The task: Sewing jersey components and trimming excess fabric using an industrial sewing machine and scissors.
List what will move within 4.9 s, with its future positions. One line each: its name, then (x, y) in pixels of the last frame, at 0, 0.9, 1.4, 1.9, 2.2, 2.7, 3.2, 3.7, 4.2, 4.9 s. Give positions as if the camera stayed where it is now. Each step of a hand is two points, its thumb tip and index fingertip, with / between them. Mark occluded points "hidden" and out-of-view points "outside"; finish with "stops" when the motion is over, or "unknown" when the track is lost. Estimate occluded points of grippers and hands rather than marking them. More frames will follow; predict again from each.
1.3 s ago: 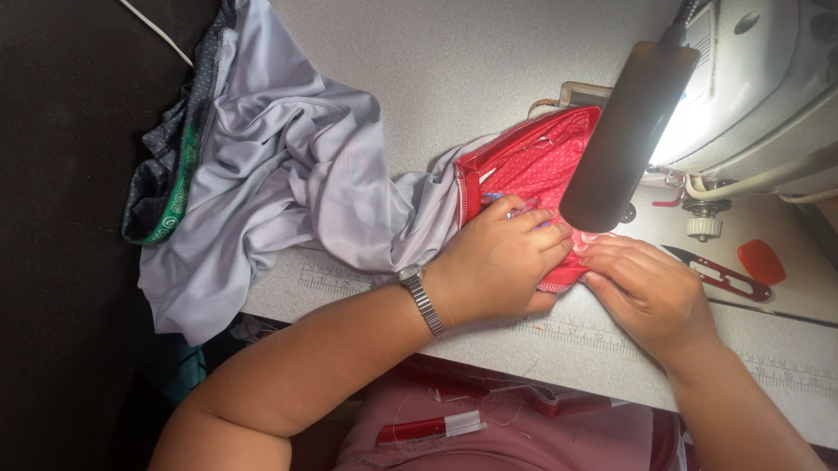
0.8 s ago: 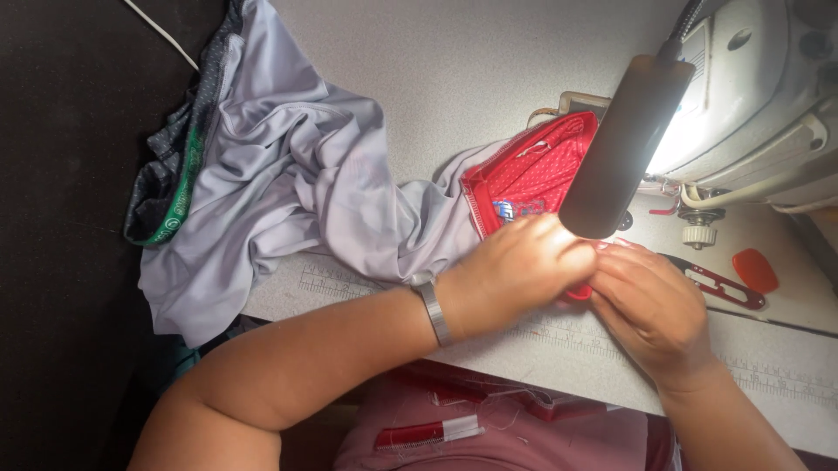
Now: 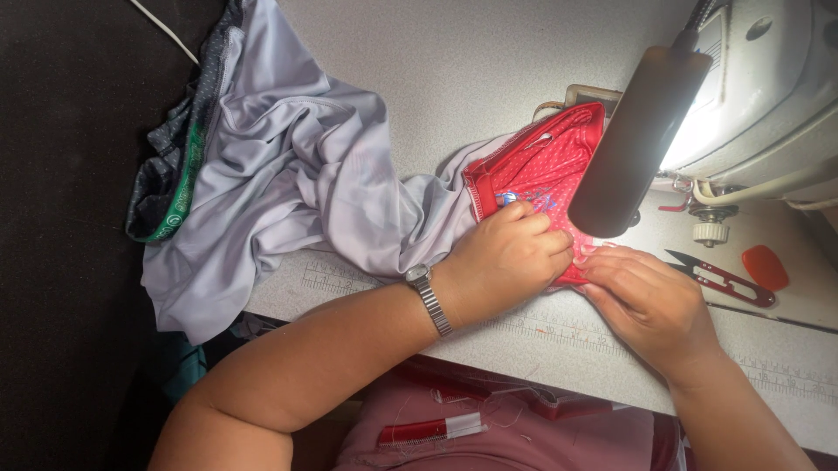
light gray jersey with red and green trim: (365, 207) (371, 209) (370, 206) (372, 202) (306, 178) (362, 198) (370, 198) (370, 200) (369, 204) (371, 197)
left hand: (559, 259)/(551, 266) (579, 263)/(582, 257) (571, 281)/(554, 272) (565, 276)/(576, 236) (480, 225)/(436, 188) (561, 252)/(585, 238) (560, 280)/(560, 261) (563, 269)/(567, 238) (556, 268)/(570, 266) (583, 331)/(572, 253)
right hand: (582, 280)/(583, 272) (596, 278)/(599, 273) (588, 285)/(587, 281) (590, 263)/(587, 259) (588, 248)/(590, 243) (588, 278)/(590, 268) (587, 274)/(587, 276) (591, 255)/(589, 259) (594, 247)/(591, 248) (587, 278)/(589, 276)

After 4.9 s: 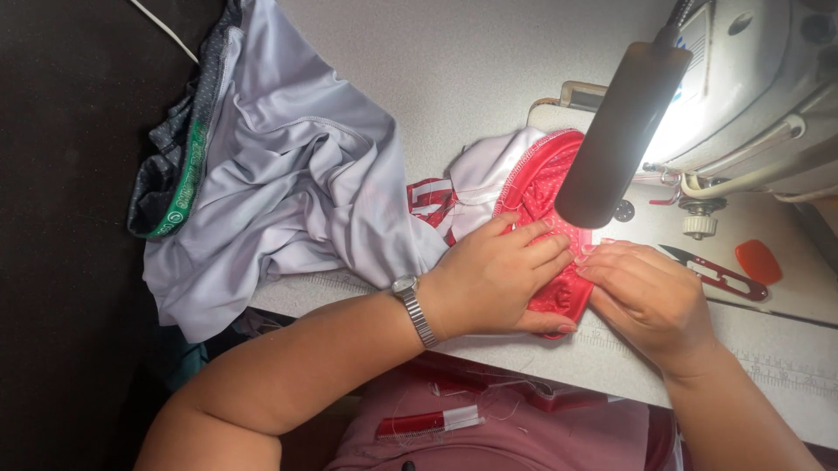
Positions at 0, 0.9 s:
left hand: (577, 330)/(567, 253) (577, 293)/(567, 213)
right hand: (581, 277)/(583, 276) (587, 244)/(578, 241)

